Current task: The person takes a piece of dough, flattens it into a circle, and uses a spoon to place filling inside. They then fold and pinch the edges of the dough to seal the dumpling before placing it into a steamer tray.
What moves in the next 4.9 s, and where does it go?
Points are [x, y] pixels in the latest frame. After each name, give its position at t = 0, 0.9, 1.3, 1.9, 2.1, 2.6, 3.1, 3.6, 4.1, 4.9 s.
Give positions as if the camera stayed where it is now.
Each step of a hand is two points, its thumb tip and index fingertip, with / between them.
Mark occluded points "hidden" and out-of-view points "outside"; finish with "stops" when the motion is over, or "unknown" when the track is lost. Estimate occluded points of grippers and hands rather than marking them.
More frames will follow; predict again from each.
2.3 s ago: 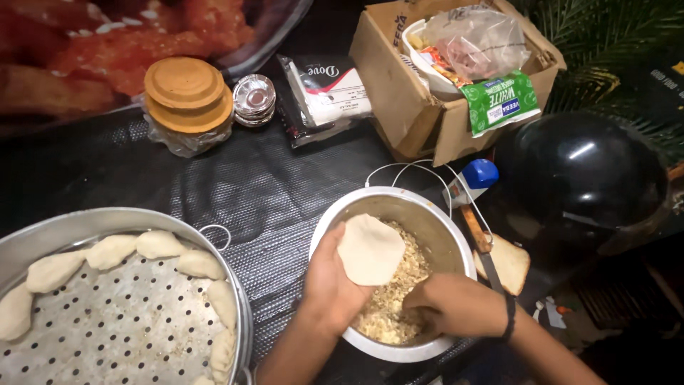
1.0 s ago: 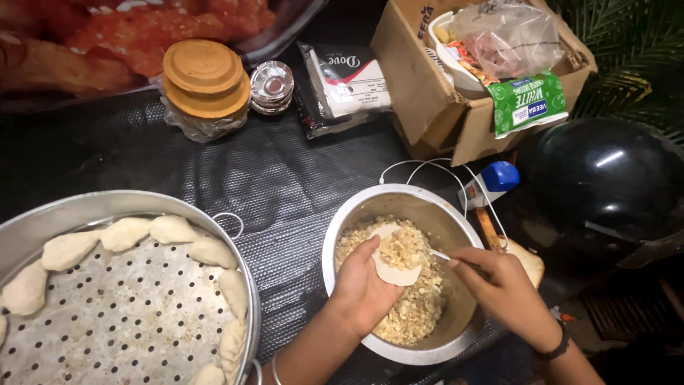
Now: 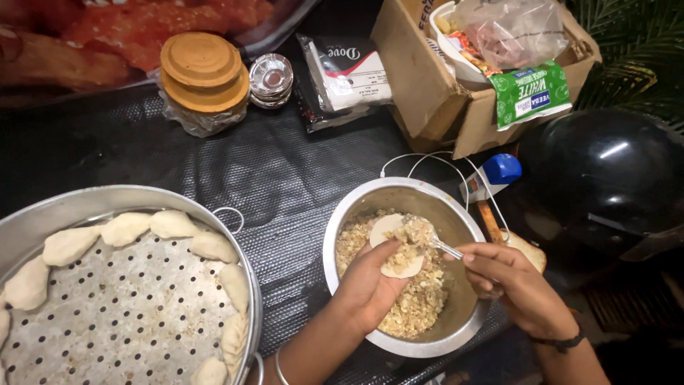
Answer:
round dough wrapper / dumpling: [397, 246] [406, 256] [407, 254] [378, 237] [377, 235] [377, 232] [377, 235] [377, 235] [378, 233] [384, 236]
metal spoon: [440, 245] [437, 325] [437, 325] [425, 301] [414, 287] [444, 286] [434, 300] [412, 294] [435, 284] [407, 244]
left hand: [394, 242]/[404, 227] [385, 235]/[417, 229] [386, 235]/[414, 229] [360, 222]/[384, 211] [360, 221]/[384, 210] [362, 220]/[382, 208] [362, 221]/[382, 208] [363, 222]/[383, 209] stops
right hand: [472, 259]/[450, 257] [421, 280]/[430, 239] [421, 270]/[428, 227] [427, 306]/[445, 307] [428, 304]/[438, 300] [489, 328]/[474, 293] [451, 300]/[460, 303] [420, 296]/[430, 294] [468, 282]/[459, 290] [442, 278]/[433, 254]

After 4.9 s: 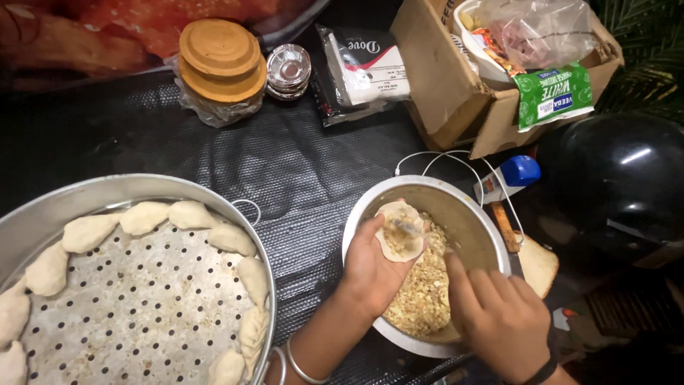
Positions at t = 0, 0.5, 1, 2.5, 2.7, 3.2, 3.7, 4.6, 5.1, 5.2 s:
round dough wrapper / dumpling: [400, 231] [401, 233] [435, 267] [439, 268] [444, 270] [456, 288] [451, 291] [449, 287] [456, 290] [457, 290]
metal spoon: [427, 240] [497, 270] [473, 319] [473, 319] [473, 319] [473, 319] [473, 319] [473, 319] hidden hidden
left hand: [380, 215]/[403, 202] [385, 218]/[407, 205] [419, 244]/[449, 239] [441, 266]/[447, 248] [447, 272]/[453, 249] [463, 288]/[475, 275] [461, 300]/[469, 277] [450, 292]/[462, 264] [445, 293]/[466, 267] [448, 292]/[468, 267]
right hand: [460, 275]/[452, 251] [516, 310]/[513, 281] [467, 280]/[464, 242] [460, 305]/[463, 276] [469, 300]/[469, 279] [481, 297]/[493, 273] [486, 307]/[480, 290] [479, 301]/[479, 287] [477, 309]/[478, 292] [477, 310]/[476, 294]

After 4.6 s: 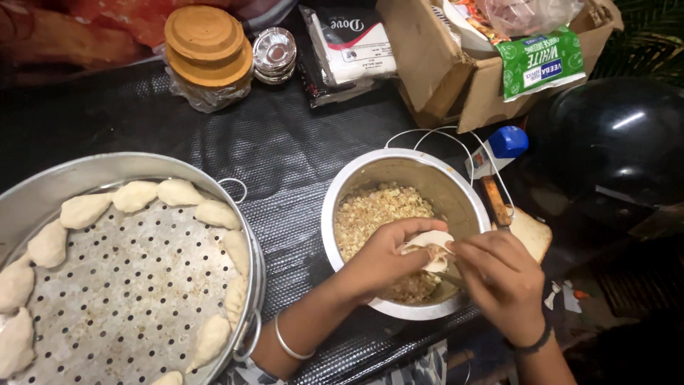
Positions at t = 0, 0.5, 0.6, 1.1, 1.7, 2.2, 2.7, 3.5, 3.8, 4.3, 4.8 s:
round dough wrapper / dumpling: [432, 249] [439, 251] [439, 252] [443, 249] [440, 246] [434, 247] [438, 250] [412, 284] [416, 264] [424, 269] [421, 267]
left hand: [433, 254]/[446, 229] [430, 256]/[451, 231] [432, 255]/[453, 231] [422, 258]/[439, 200] [423, 253]/[443, 207] [427, 257]/[433, 202] [421, 230]/[435, 210] [411, 222]/[440, 234] [404, 217]/[432, 229] [412, 215]/[443, 232] [408, 213]/[438, 228]
right hand: [460, 261]/[458, 245] [458, 268]/[456, 249] [458, 269]/[454, 251] [448, 266]/[449, 250] [445, 268]/[436, 252] [438, 266]/[433, 252] [441, 270]/[430, 251] [417, 295]/[416, 273] [419, 292]/[409, 278] [418, 296]/[415, 285] [416, 304]/[410, 287]

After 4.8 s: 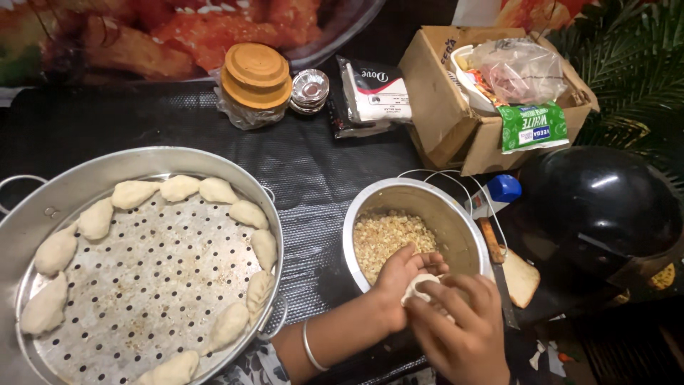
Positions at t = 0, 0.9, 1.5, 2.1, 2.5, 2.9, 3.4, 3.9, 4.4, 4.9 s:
round dough wrapper / dumpling: [421, 290] [411, 280] [450, 370] [404, 334] outside [39, 341] [71, 352] [69, 358] [64, 371] outside
left hand: [410, 243]/[437, 260] [393, 229]/[432, 242] [479, 333]/[488, 320] [410, 352]/[403, 302] [241, 381]/[234, 320] [92, 308]/[67, 271] [87, 341]/[104, 307] [68, 355]/[96, 348] [89, 367]/[93, 343] [80, 342]/[91, 320]
right hand: [418, 319]/[414, 301] [409, 353]/[413, 338] [491, 360]/[453, 318] [423, 364]/[433, 299] [370, 330]/[373, 295] [344, 326]/[341, 311] [331, 327]/[328, 317] [331, 333]/[331, 321] [331, 330]/[330, 320] [326, 337]/[326, 327]

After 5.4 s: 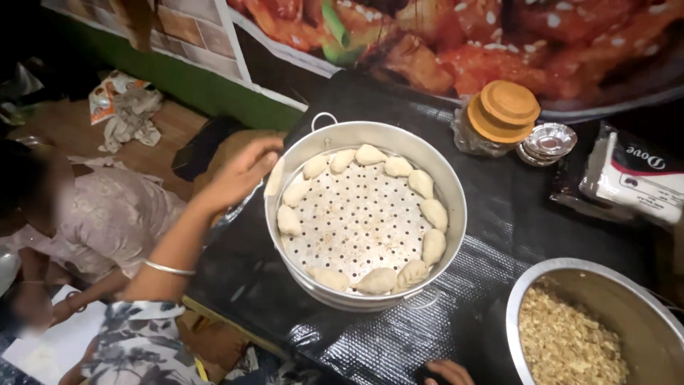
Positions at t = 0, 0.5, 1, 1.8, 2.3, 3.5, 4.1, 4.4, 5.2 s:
round dough wrapper / dumpling: [274, 178] [274, 178] [274, 178] [265, 186] outside outside outside outside [469, 371]
left hand: [275, 159]/[283, 149] [257, 178]/[266, 205] [250, 183]/[270, 191] [244, 174]/[244, 161] outside outside outside outside [458, 342]/[487, 367]
right hand: [419, 370]/[426, 358] [417, 375]/[423, 361] [423, 376]/[426, 364] [431, 379]/[433, 368] outside/[453, 378] outside outside outside outside

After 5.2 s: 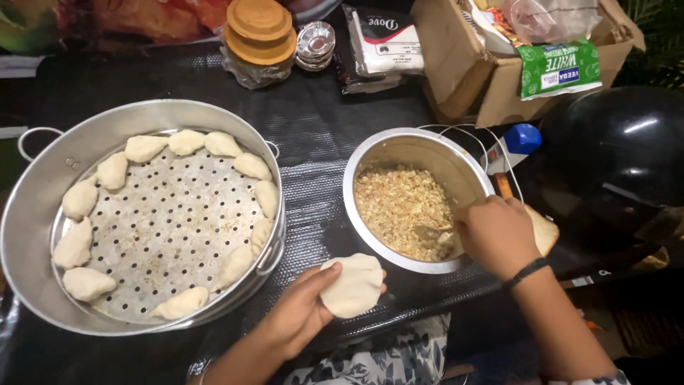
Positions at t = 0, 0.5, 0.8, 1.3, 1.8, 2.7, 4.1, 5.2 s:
round dough wrapper / dumpling: [352, 286] [346, 270] [332, 263] [327, 271] [373, 225] [421, 197] [412, 194] [414, 202]
metal spoon: [445, 232] [423, 206] [415, 228] [411, 212] [450, 206] [439, 214] hidden hidden
left hand: [338, 266]/[369, 266] [334, 257]/[358, 252] [320, 252]/[337, 245] [307, 251]/[339, 246] [361, 213]/[379, 203] [399, 177]/[429, 177] [398, 179]/[425, 173] [401, 189]/[427, 183]
right hand: [458, 228]/[462, 228] [443, 219]/[432, 211] [417, 220]/[409, 218] [429, 213]/[416, 214] [475, 212]/[458, 209] [452, 253]/[446, 220] [440, 208]/[444, 188] [441, 214]/[437, 183]

